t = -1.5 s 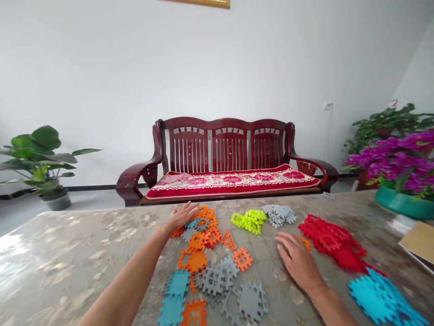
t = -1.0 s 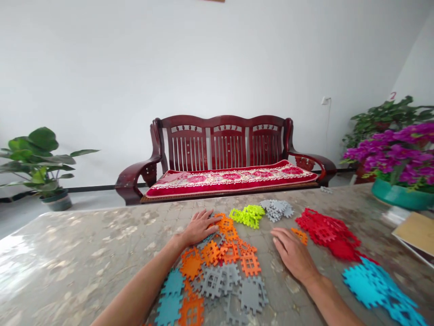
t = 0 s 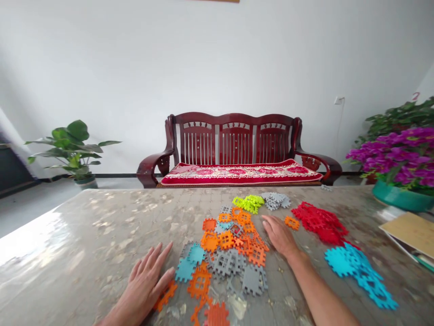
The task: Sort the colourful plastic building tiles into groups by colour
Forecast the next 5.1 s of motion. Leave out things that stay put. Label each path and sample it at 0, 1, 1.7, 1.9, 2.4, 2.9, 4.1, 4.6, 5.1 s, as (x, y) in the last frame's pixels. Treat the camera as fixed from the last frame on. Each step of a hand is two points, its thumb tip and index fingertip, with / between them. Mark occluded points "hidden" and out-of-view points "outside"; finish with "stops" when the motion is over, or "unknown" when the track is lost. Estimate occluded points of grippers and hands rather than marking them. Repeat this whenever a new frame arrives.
orange lattice tile: hidden (243, 219) (243, 219) (243, 219) (245, 220) (243, 220) (286, 221) stops
orange toothed square tile: (165, 293) (175, 272) (182, 255) stops
left hand: (171, 269)/(173, 246) (184, 238)/(183, 228) (190, 236)/(188, 226) (191, 230)/(189, 222) (188, 226)/(190, 222) (188, 228)/(189, 222) stops
right hand: (265, 222)/(260, 218) (264, 223)/(259, 221) (250, 229)/(244, 223) (254, 229)/(248, 224) (253, 227)/(248, 218) (244, 228)/(244, 218) (286, 223)/(291, 214) (260, 229)/(256, 218) (253, 230)/(248, 219)

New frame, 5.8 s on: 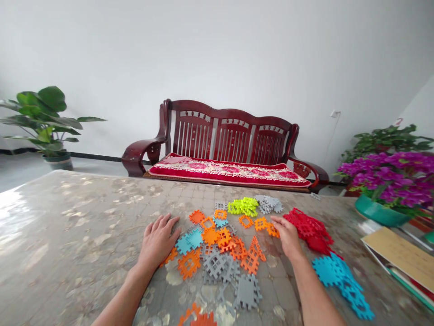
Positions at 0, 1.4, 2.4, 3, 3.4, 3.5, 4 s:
orange open square tile: (246, 221) (245, 221) (274, 220) hidden hidden hidden hidden
right hand: (274, 222)/(271, 218) (254, 226)/(247, 222) (274, 226)/(276, 212) (252, 223)/(246, 215) (221, 218)/(219, 213) (221, 218)/(219, 213) (220, 218)/(216, 210)

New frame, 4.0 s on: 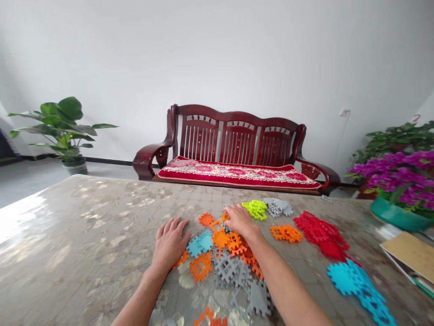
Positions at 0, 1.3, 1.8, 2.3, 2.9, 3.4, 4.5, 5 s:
orange frame tile: (226, 216) (254, 213) (291, 240) (294, 254) stops
orange window tile: (233, 241) (233, 241) (233, 241) (234, 239) (249, 229) (291, 233) (292, 235) hidden
solid orange tile: (220, 239) (220, 239) (220, 239) (220, 239) (220, 239) (220, 239) (219, 230) (283, 230)
right hand: (229, 221)/(225, 213) (260, 208)/(255, 204) (295, 229)/(287, 226) (243, 244)/(237, 230) (251, 236)/(251, 223) (289, 233)/(287, 224) (226, 228)/(220, 226) (291, 225)/(284, 223)

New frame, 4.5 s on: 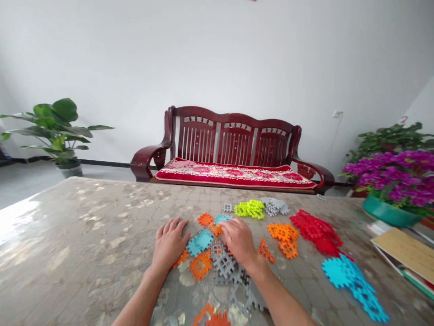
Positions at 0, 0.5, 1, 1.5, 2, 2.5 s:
solid orange tile: (218, 229) (279, 228) (281, 230) stops
orange cut-out tile: (214, 227) (214, 227) (214, 227) (215, 229) (213, 226) (251, 221)
right hand: (225, 227)/(219, 225) (287, 223)/(281, 221) (262, 223)/(255, 220) (220, 228)/(214, 227) (219, 231)/(211, 225) (252, 228)/(246, 216)

